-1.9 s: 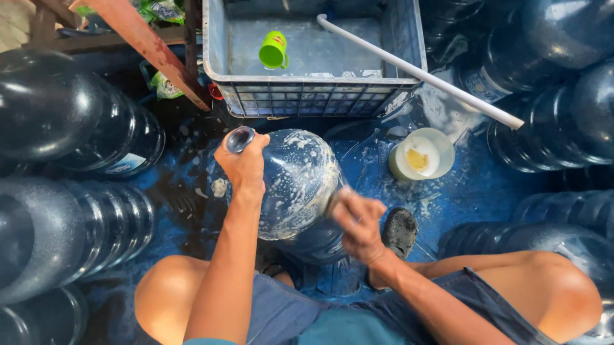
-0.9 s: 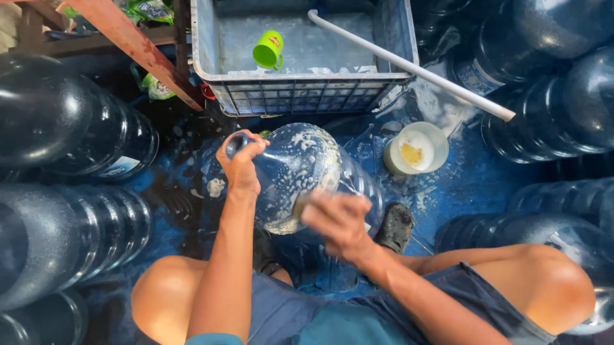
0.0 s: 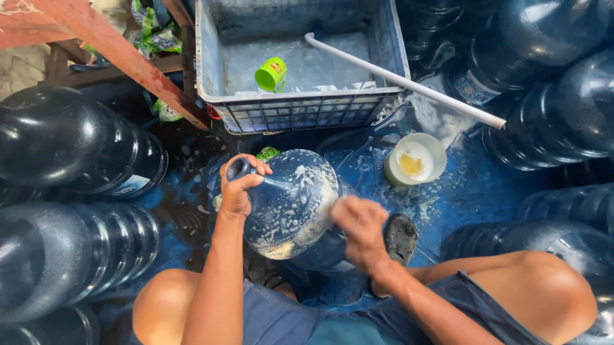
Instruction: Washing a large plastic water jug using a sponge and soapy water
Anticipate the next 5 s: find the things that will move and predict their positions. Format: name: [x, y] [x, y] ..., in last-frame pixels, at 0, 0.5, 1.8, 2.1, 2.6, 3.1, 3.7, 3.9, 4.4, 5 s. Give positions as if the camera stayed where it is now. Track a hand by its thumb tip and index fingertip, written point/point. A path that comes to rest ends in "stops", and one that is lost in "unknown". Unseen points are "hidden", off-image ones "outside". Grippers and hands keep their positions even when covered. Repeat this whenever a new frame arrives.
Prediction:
large clear blue plastic water jug: [297, 208] [305, 215] [294, 214] [305, 229] [294, 216] [295, 212] [294, 210] [292, 207] [293, 213] [290, 215]
small dark scrub brush: [337, 211] [339, 185] [315, 214] [314, 197] [313, 174] [342, 195] [341, 177] [338, 211] [346, 176] [312, 157]
left hand: [264, 180]/[255, 167] [277, 192]/[271, 177] [285, 210]/[282, 195] [304, 220]/[304, 208] [289, 209]/[287, 196] [280, 207]/[277, 193] [273, 200]/[270, 185] [269, 197]/[267, 181] [275, 207]/[274, 190] [280, 209]/[279, 192]
right hand: [345, 218]/[321, 205] [359, 190]/[333, 175] [340, 230]/[307, 207] [302, 181]/[276, 180] [337, 190]/[308, 167] [358, 216]/[340, 191] [349, 193]/[342, 172] [345, 223]/[332, 207] [356, 189]/[348, 167] [332, 167]/[306, 151]

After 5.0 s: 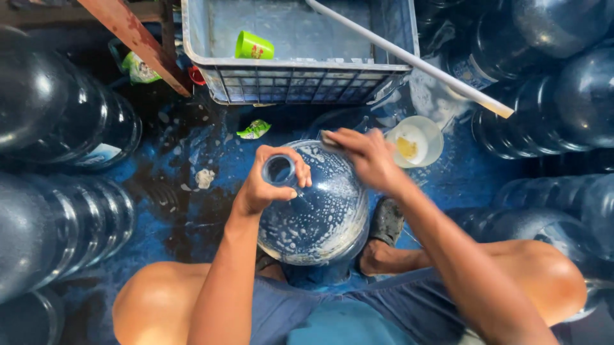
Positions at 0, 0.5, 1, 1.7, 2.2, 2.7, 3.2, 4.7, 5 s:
large clear blue plastic water jug: [312, 204] [315, 193] [311, 169] [306, 175] [316, 178] [318, 170] [315, 160] [286, 182] [288, 186]
small dark scrub brush: [331, 141] [326, 182] [298, 226] [343, 164] [322, 184] [430, 137] [416, 140] [335, 165] [336, 174]
left hand: [302, 197]/[299, 178] [312, 167]/[305, 155] [277, 138]/[254, 134] [274, 142]/[254, 136] [270, 143]/[250, 133] [259, 154]/[238, 139] [258, 159]/[233, 145] [241, 162]/[220, 156] [245, 166]/[221, 158]
right hand: [351, 152]/[325, 134] [350, 205]/[318, 176] [307, 241]/[283, 240] [359, 183]/[338, 162] [336, 211]/[316, 189] [429, 143]/[428, 135] [413, 145]/[415, 141] [340, 183]/[338, 160] [343, 189]/[337, 169]

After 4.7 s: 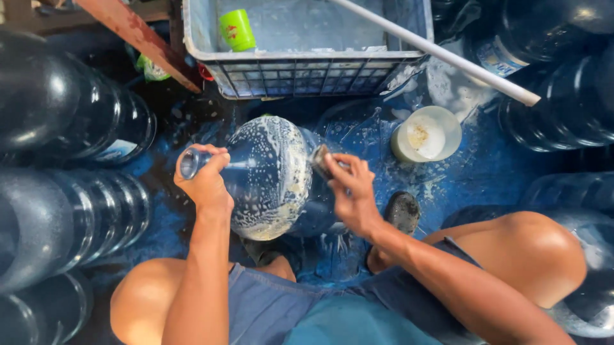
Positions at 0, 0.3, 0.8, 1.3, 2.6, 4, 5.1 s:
small dark scrub brush: [321, 162] [321, 171] [331, 160] [315, 175] [332, 139] [323, 149] [295, 199]
left hand: [228, 158]/[205, 153] [231, 162]/[206, 155] [227, 160]/[204, 155] [241, 169]/[215, 159] [257, 169]/[240, 149] [239, 157]/[220, 153] [226, 150]/[205, 146]
right hand: [328, 180]/[323, 157] [330, 187]/[320, 166] [342, 176]/[330, 156] [325, 193]/[313, 172] [337, 158]/[333, 127] [331, 167]/[324, 138] [319, 213]/[294, 196]

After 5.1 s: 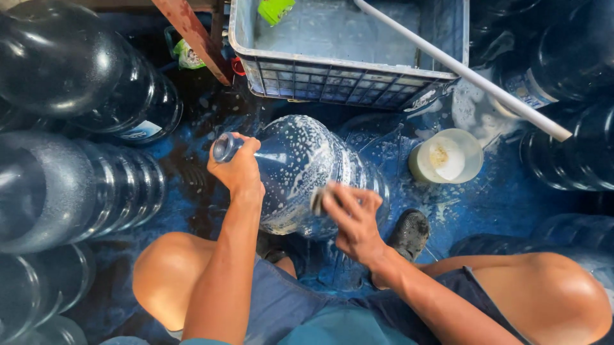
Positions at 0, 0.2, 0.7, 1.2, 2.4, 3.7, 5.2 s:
small dark scrub brush: [319, 200] [356, 165] [347, 201] [343, 184] [357, 165] [360, 166] [342, 185]
left hand: [258, 143]/[239, 137] [256, 148]/[238, 144] [256, 142]/[238, 139] [252, 147]/[234, 144] [269, 159]/[248, 147] [274, 156]/[255, 148] [260, 145]/[239, 141]
right hand: [340, 217]/[320, 197] [364, 179]/[355, 157] [330, 221]/[353, 191] [342, 207]/[345, 176] [361, 180]/[355, 147] [365, 183]/[366, 157] [347, 205]/[343, 181]

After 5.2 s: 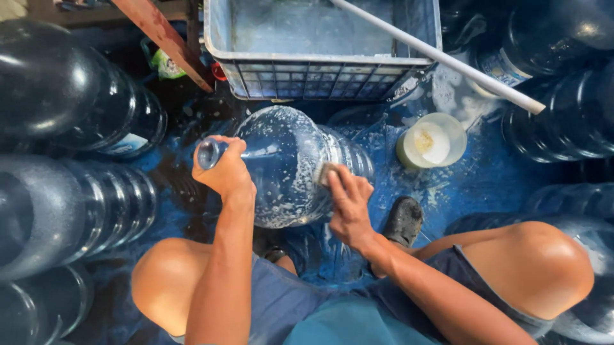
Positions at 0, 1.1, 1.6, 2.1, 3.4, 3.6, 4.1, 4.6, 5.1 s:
large clear blue plastic water jug: [290, 168] [294, 171] [294, 171] [297, 178] [299, 181] [298, 182] [292, 183] [273, 185] [281, 181]
small dark scrub brush: [327, 174] [339, 139] [294, 181] [318, 156] [329, 142] [330, 152] [338, 163] [332, 179] [332, 174]
left hand: [243, 144]/[222, 141] [260, 147]/[240, 140] [256, 146]/[241, 140] [272, 151]/[258, 144] [279, 156]/[260, 145] [285, 159]/[269, 147] [289, 148]/[273, 128] [244, 143]/[227, 138] [241, 140]/[220, 137]
right hand: [335, 194]/[327, 171] [347, 162]/[343, 129] [331, 211]/[294, 179] [341, 178]/[315, 155] [348, 159]/[317, 142] [352, 169]/[320, 151] [359, 191]/[333, 162] [334, 196]/[329, 176] [343, 199]/[330, 176]

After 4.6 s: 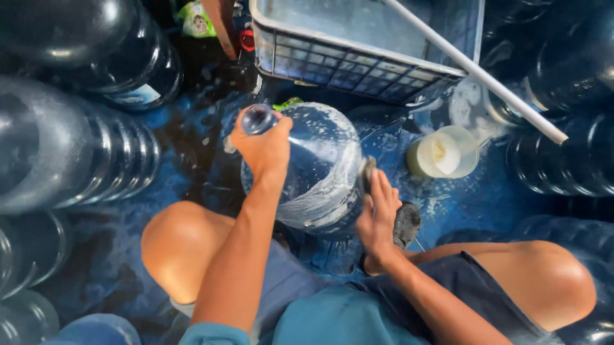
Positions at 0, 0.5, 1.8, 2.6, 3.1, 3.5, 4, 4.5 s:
large clear blue plastic water jug: [307, 169] [312, 167] [327, 158] [347, 148] [344, 134] [340, 138] [332, 148] [322, 146]
small dark scrub brush: [369, 175] [367, 170] [376, 174] [455, 145] hidden hidden hidden hidden
yellow sponge: [437, 150] [437, 150] [437, 150] [437, 150] [441, 157] [443, 162] [411, 122] [367, 170]
left hand: [287, 120]/[272, 111] [282, 116]/[261, 108] [293, 134]/[272, 118] [366, 132]/[358, 112] [354, 123]/[348, 103] [326, 119]/[318, 106] [317, 120]/[306, 105] [287, 103]/[271, 95]
right hand: [366, 193]/[369, 172] [370, 198]/[367, 172] [364, 194]/[380, 161] [454, 148]/[458, 148] [447, 160]/[445, 163] [451, 158]/[460, 163] [412, 131]/[423, 105] [354, 183]/[369, 151]

